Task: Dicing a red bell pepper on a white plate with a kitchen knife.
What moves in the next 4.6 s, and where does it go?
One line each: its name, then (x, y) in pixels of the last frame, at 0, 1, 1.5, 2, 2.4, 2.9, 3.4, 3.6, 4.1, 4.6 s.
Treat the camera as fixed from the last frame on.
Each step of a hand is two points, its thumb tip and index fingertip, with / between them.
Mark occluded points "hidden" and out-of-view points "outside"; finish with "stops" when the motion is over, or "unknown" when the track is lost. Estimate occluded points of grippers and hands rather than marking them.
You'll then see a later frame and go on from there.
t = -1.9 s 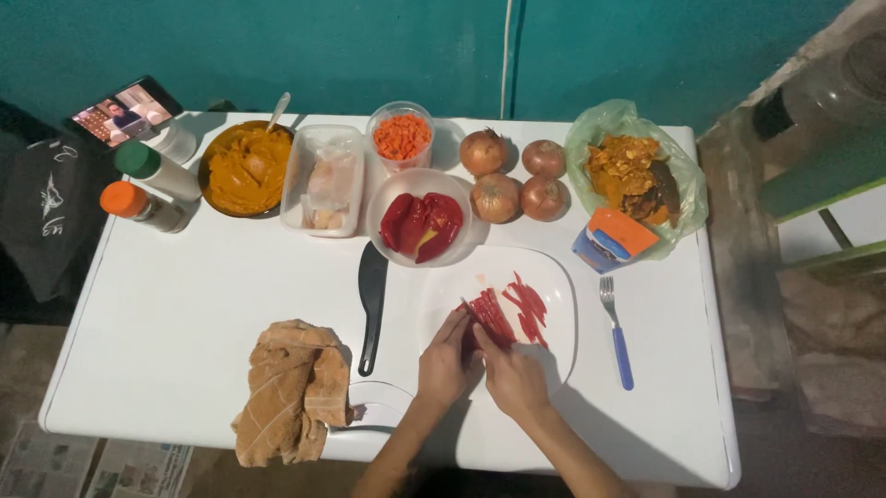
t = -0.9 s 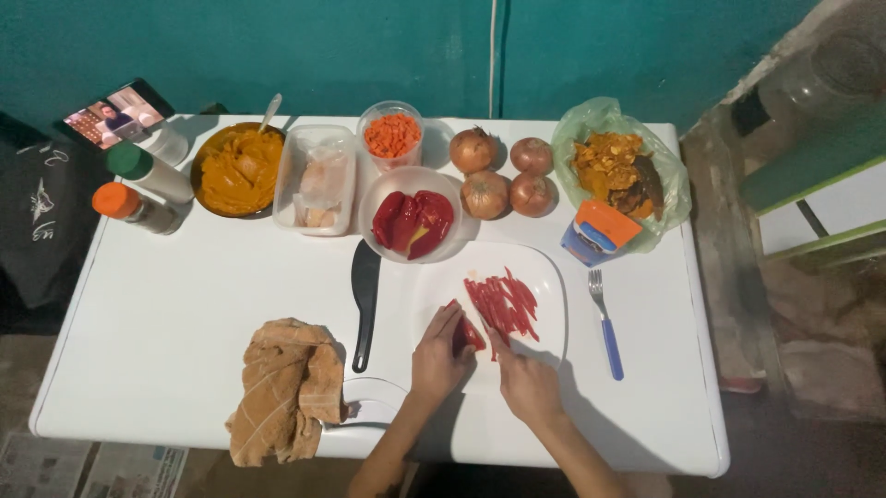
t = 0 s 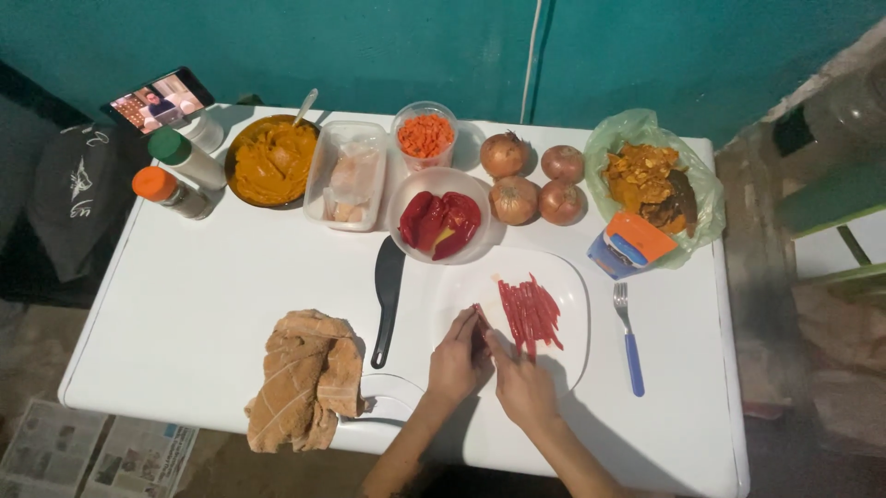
small kitchen knife: (485, 322) (499, 356) (492, 338) (506, 366) (509, 366) (487, 333) (481, 328) (480, 327) (503, 379) (480, 331)
right hand: (503, 367)/(492, 330) (515, 393)/(505, 353) (507, 379)/(503, 347) (522, 408)/(516, 371) (526, 409)/(517, 367) (503, 375)/(497, 343) (498, 372)/(490, 339) (497, 368)/(488, 333) (530, 422)/(516, 388) (489, 370)/(485, 337)

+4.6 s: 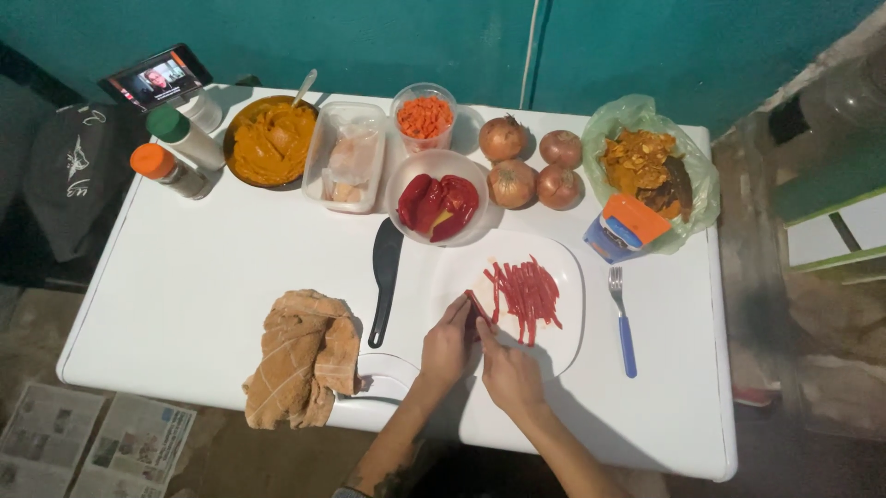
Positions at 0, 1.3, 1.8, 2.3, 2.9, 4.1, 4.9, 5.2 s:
small kitchen knife: (478, 313) (491, 349) (479, 324) (475, 320) (493, 356) (481, 331) (502, 356) (546, 327)
right hand: (486, 351)/(482, 318) (505, 389)/(498, 353) (489, 361)/(485, 329) (483, 355)/(480, 324) (513, 400)/(503, 363) (495, 373)/(487, 334) (528, 395)/(514, 363) (553, 361)/(545, 324)

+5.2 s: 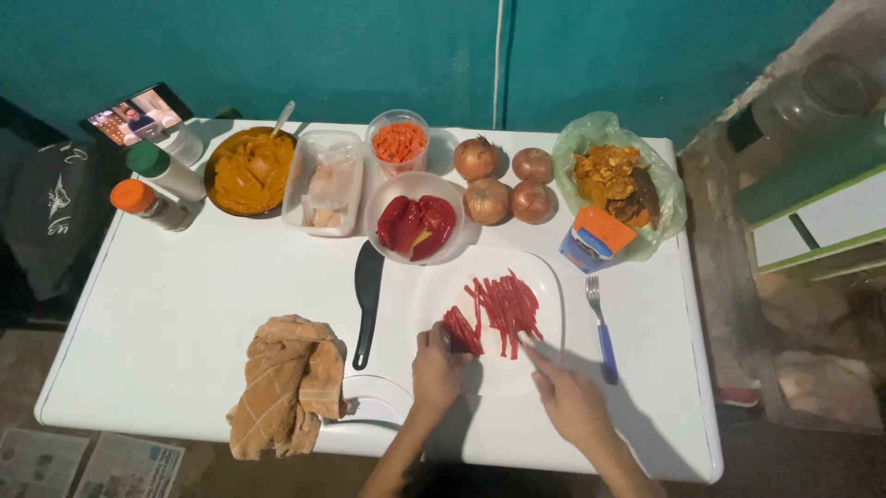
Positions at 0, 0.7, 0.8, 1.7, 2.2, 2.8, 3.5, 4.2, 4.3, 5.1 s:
small kitchen knife: (526, 343) (537, 333) (532, 330) (517, 355) (551, 328) (543, 313) (530, 308) (531, 315) (533, 317) (526, 313)
sliced red bell pepper: (464, 331) (489, 317) (493, 318) (497, 302) (502, 303) (501, 303) (486, 309) stops
left hand: (469, 357)/(438, 321) (486, 335)/(451, 308) (489, 333)/(457, 307) (499, 329)/(485, 295) (506, 320)/(507, 277) (518, 306)/(512, 281) (519, 301)/(519, 296) (522, 311)/(519, 298) stops
right hand: (535, 377)/(526, 341) (548, 363)/(541, 336) (544, 363)/(537, 336) (514, 364)/(508, 343) (560, 357)/(555, 327) (552, 344)/(547, 312) (544, 341)/(535, 312) (547, 353)/(539, 322) (549, 353)/(543, 323) (538, 341)/(528, 316)

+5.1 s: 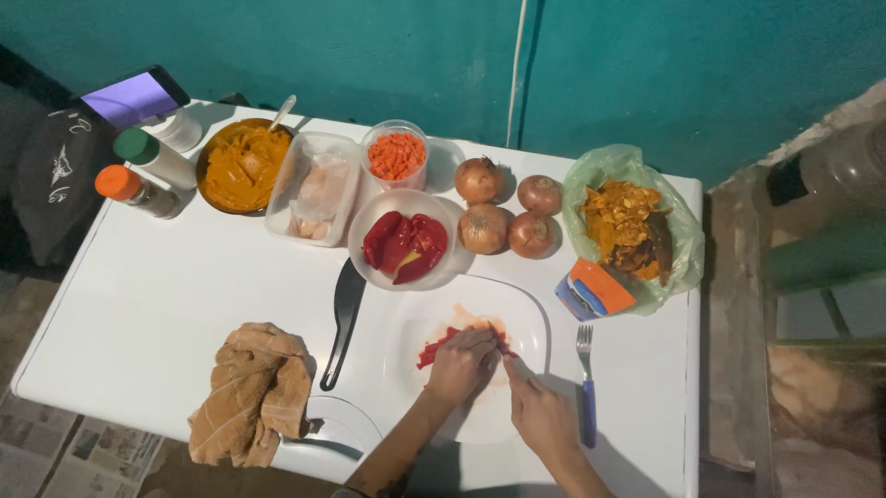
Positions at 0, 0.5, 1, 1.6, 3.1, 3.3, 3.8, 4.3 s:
small kitchen knife: (505, 354) (516, 369) (500, 354) (504, 365) (479, 333) (491, 355) (490, 356) (495, 370)
left hand: (492, 352)/(494, 346) (494, 355)/(491, 332) (487, 353)/(485, 345) (486, 354)/(484, 343) (478, 354)/(477, 344) stops
right hand: (513, 387)/(507, 358) (527, 413)/(523, 377) (506, 383)/(498, 356) (518, 411)/(512, 372) (493, 375)/(488, 349) (506, 396)/(500, 366) (501, 397)/(498, 363) (510, 415)/(504, 386)

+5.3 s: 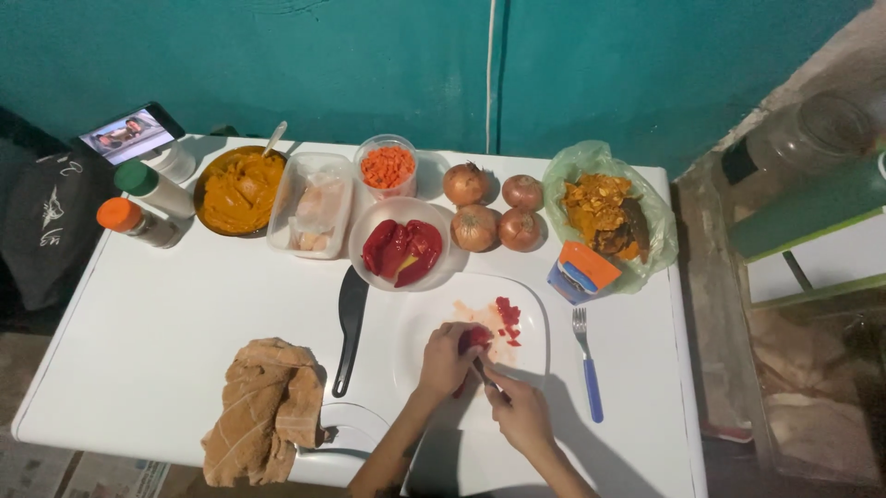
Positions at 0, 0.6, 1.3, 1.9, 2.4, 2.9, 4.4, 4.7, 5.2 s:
small kitchen knife: (486, 375) (507, 361) (499, 351) (495, 349) (495, 343) (508, 367) (498, 333) (490, 354) (491, 356)
sliced red bell pepper: (472, 340) (464, 346) (459, 338) (457, 339) (458, 340) (465, 340) (463, 345) (456, 343) (453, 345)
left hand: (479, 349)/(474, 326) (476, 361)/(478, 332) (480, 353)/(475, 341) (484, 353)/(479, 346) (483, 350)/(480, 344) (485, 348)/(481, 343) (473, 359)/(467, 335) (479, 362)/(469, 341) (481, 362)/(471, 344)
right hand: (487, 389)/(482, 361) (518, 397)/(517, 370) (513, 389)/(507, 362) (509, 382)/(501, 359) (509, 374)/(500, 348) (525, 401)/(517, 374) (511, 366)/(506, 340) (503, 386)/(495, 360) (503, 384)/(495, 364)

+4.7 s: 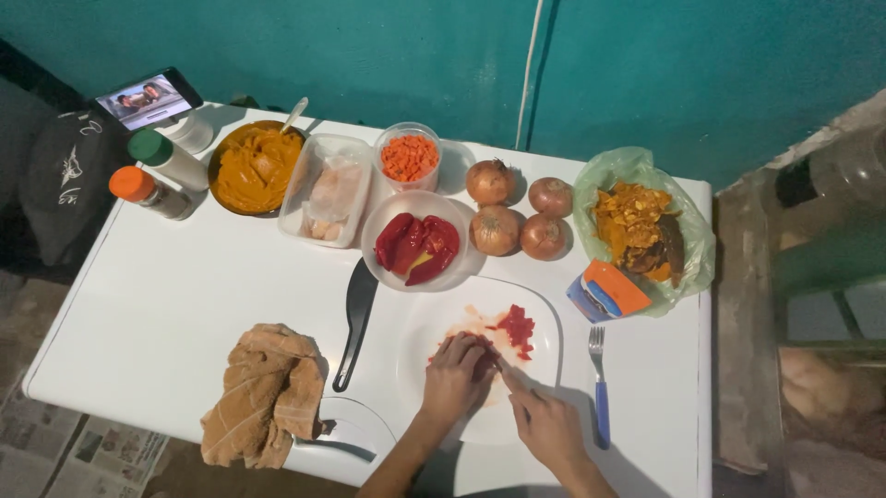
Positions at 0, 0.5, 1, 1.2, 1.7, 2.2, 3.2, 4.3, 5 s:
small kitchen knife: (503, 365) (503, 368) (501, 362) (503, 364) (503, 365) (499, 370) (489, 354) (491, 360) (495, 372)
left hand: (490, 373)/(482, 350) (492, 373)/(483, 353) (482, 397)/(481, 376) (476, 389)/(475, 368) (483, 368)/(478, 356) (487, 369)/(482, 352) (480, 367)/(475, 358) (480, 373)/(477, 354) (479, 376)/(476, 355)

